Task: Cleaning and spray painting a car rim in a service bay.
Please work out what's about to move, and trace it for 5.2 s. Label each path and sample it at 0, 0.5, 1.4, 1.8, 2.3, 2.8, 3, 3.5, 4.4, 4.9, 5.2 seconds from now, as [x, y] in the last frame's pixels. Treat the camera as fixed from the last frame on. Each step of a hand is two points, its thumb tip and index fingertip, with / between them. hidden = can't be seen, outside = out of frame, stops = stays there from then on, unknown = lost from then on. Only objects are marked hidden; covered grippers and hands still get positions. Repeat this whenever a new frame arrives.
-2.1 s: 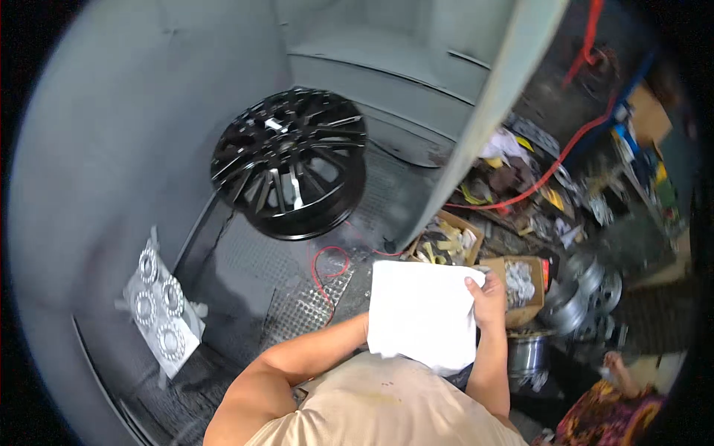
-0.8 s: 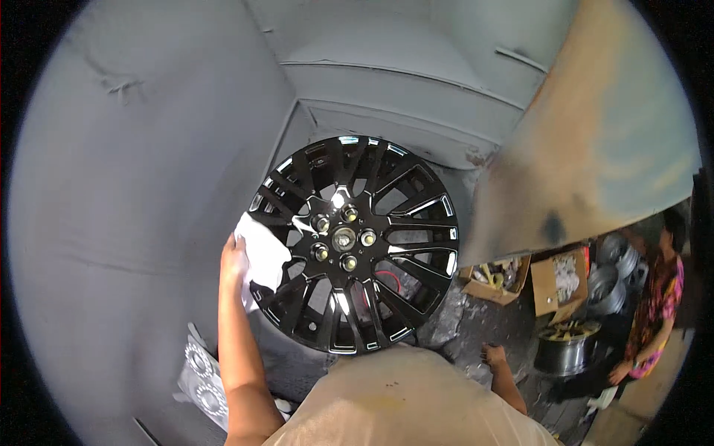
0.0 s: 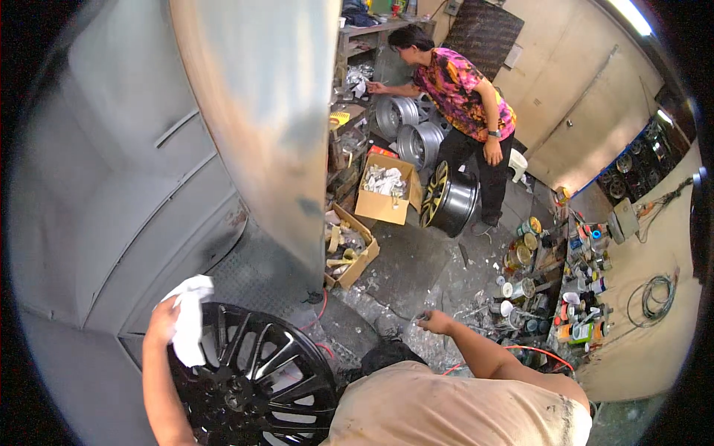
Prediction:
white wiping cloth: [190, 318] [189, 442] [169, 364] [166, 327] [355, 353] [394, 313] [378, 326] [409, 348] [395, 383] [427, 381] [436, 356]
left hand: [182, 307]/[186, 300] [167, 411]/[166, 403] [134, 357]/[138, 353] [166, 301]/[172, 301] [353, 331]/[357, 326] [362, 315]/[358, 295] [347, 348]/[326, 339] [283, 366]/[255, 344] [351, 372]/[345, 346] [326, 358]/[377, 329] [338, 346]/[376, 331]
right hand: [416, 323]/[418, 318] [436, 298]/[440, 296] [418, 323]/[425, 325] [421, 353]/[424, 348] [428, 320]/[422, 306] [415, 311]/[401, 308] [399, 326]/[389, 321] [448, 335]/[414, 330] [424, 372]/[382, 357] [451, 392]/[430, 371] [471, 399]/[436, 386]

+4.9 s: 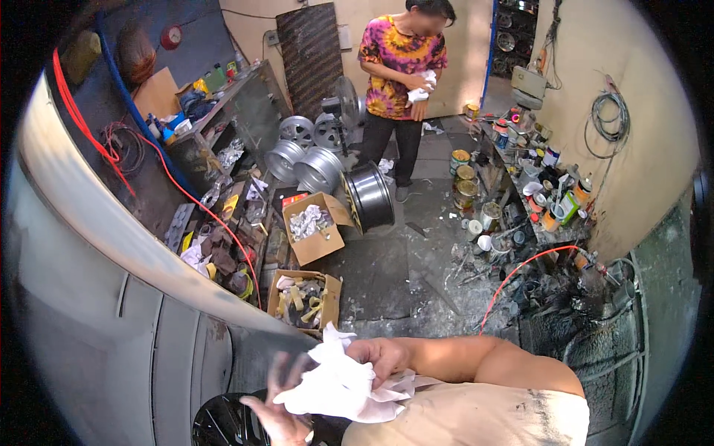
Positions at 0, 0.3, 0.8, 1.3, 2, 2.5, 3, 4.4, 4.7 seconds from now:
white wiping cloth: [337, 385] [316, 362] [328, 374] [299, 380] [349, 377] [368, 247] [338, 244] [237, 133] [215, 169]
white cloth scrap: hidden hidden hidden hidden hidden hidden [456, 196] [384, 121] [421, 136]
left hand: [239, 396]/[285, 360] [267, 386]/[305, 359] [289, 387]/[284, 372] [261, 410]/[247, 397] [335, 361]/[325, 358] [331, 262]/[332, 258] [338, 281]/[334, 286] [173, 179]/[173, 185] [192, 147]/[189, 158]
right hand: [371, 384]/[336, 375] [384, 385]/[348, 385] [335, 351]/[323, 334] [337, 323]/[320, 319] [345, 366]/[340, 356] [393, 221]/[386, 221] [454, 189]/[450, 194] [396, 111]/[393, 114] [431, 120]/[427, 125]

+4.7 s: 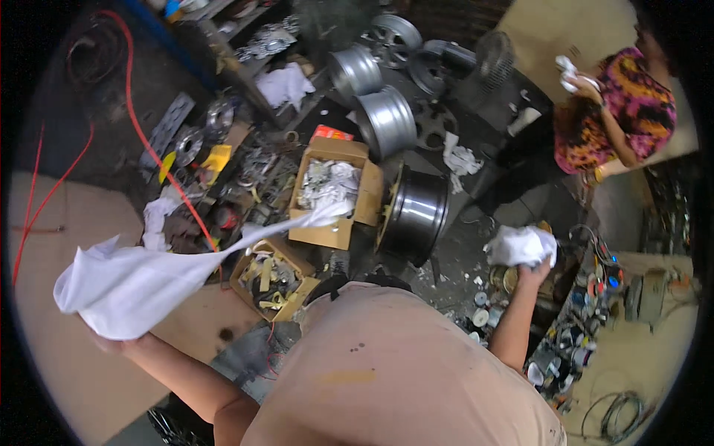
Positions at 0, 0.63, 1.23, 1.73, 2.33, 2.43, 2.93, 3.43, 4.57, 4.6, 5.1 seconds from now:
white wiping cloth: [132, 285] [206, 333] [287, 259] [332, 263] [370, 324] [364, 329] [357, 397] [363, 432] outside outside outside
white cloth scrap: [521, 246] [358, 123] hidden hidden hidden hidden hidden hidden hidden hidden hidden
left hand: [85, 281]/[94, 254] [156, 327]/[168, 307] [274, 292]/[289, 277] [305, 293]/[304, 253] [327, 350]/[340, 301] [323, 356]/[334, 310] [291, 379]/[289, 360] [307, 437]/[312, 426] outside/[383, 444] outside/[379, 441] outside
right hand: [551, 250]/[542, 239] [381, 103]/[371, 106] [322, 291]/[310, 267] [368, 264]/[362, 254] [400, 326]/[404, 296] [391, 353]/[396, 312] [398, 396]/[413, 376] [388, 434]/[390, 418] outside outside outside

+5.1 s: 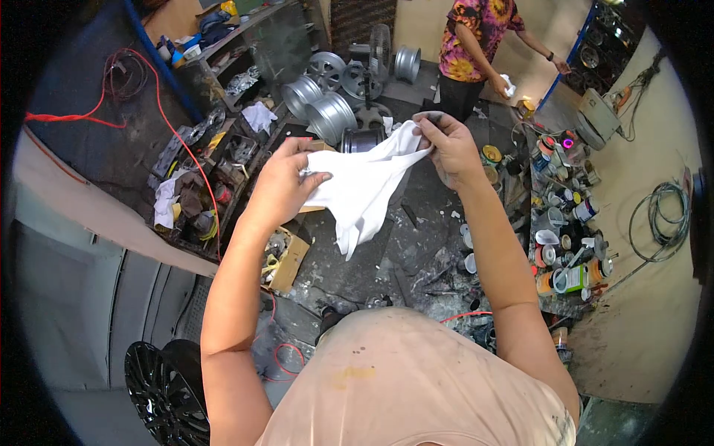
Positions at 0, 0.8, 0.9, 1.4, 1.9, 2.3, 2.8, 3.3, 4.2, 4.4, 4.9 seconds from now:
white wiping cloth: [359, 187] [339, 219] [338, 223] [344, 227] [326, 220] [349, 224] [340, 239] [342, 206] [387, 250] [379, 258] [351, 265]
left hand: [324, 174]/[317, 160] [321, 204]/[308, 189] [320, 206]/[305, 191] [300, 217]/[305, 202] [271, 212]/[323, 209] [326, 227]/[323, 216] [315, 182]/[318, 162] [293, 174]/[305, 157] [359, 270]/[343, 234] [377, 280]/[371, 255] [375, 294]/[354, 267]
right hand: [421, 124]/[416, 119] [383, 197]/[385, 191] [379, 199]/[385, 195] [381, 208]/[386, 197] [380, 206]/[344, 217] [368, 210]/[367, 199] [373, 174]/[367, 155] [406, 147]/[387, 143] [411, 224]/[389, 224] [397, 231]/[376, 230] [380, 273]/[368, 263]

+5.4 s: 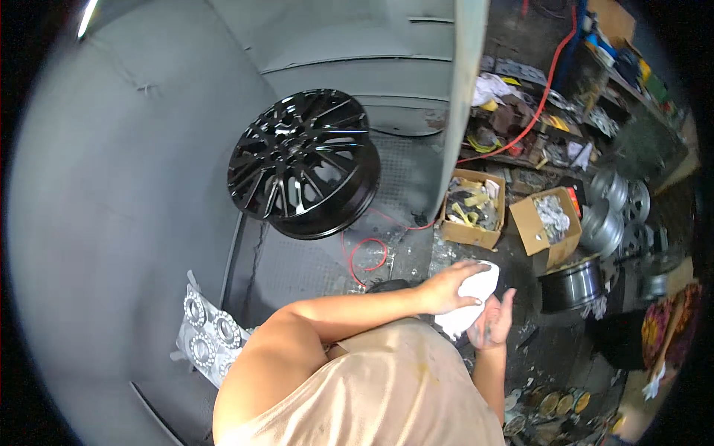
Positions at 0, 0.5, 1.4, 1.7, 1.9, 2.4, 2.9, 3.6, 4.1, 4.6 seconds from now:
white wiping cloth: [469, 299] [236, 147] [324, 128] [326, 107] [335, 112] [352, 128] [340, 135] [335, 143] [417, 246] [410, 263]
left hand: [472, 303]/[485, 267] [230, 158]/[235, 138] [333, 153]/[350, 131] [322, 152]/[336, 137] [323, 146]/[335, 131] [330, 138]/[341, 127] [308, 159]/[314, 139] [315, 163]/[319, 140] [400, 235]/[409, 225] [365, 271]/[379, 259]
right hand: [514, 287]/[477, 274] [459, 220]/[439, 225] [420, 220]/[409, 223] [436, 235]/[424, 236] [426, 216]/[414, 220] [429, 241]/[416, 245] [394, 195]/[389, 210] [397, 211]/[390, 222] [407, 247]/[408, 241] [420, 265]/[419, 260]

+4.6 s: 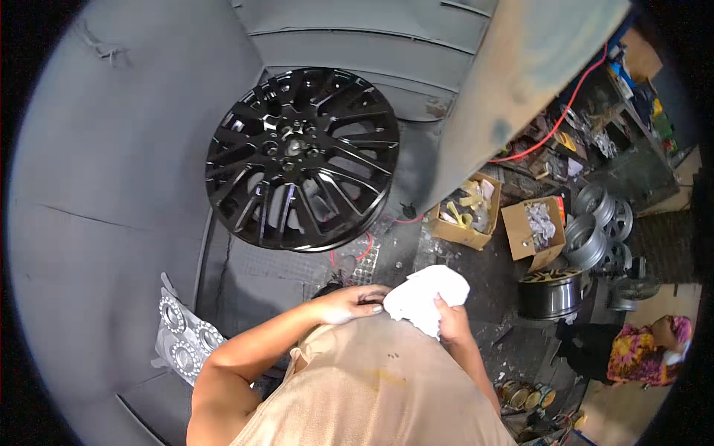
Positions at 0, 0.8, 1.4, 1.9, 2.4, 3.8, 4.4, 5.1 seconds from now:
white wiping cloth: [426, 298] [330, 259] [294, 170] [290, 236] [268, 144] hidden [272, 77] [361, 82]
left hand: [383, 312]/[396, 294] [254, 223]/[257, 220] [287, 186]/[300, 163] [284, 259]/[301, 241] [256, 164]/[261, 148] [287, 168]/[296, 155] [285, 69]/[289, 64] [353, 73]/[360, 71]
right hand: [433, 297]/[431, 288] [342, 275]/[327, 250] [380, 203]/[376, 194] [444, 237]/[432, 236] [399, 213]/[391, 214] [403, 228]/[405, 227] [419, 248]/[424, 248] [397, 285]/[406, 282]

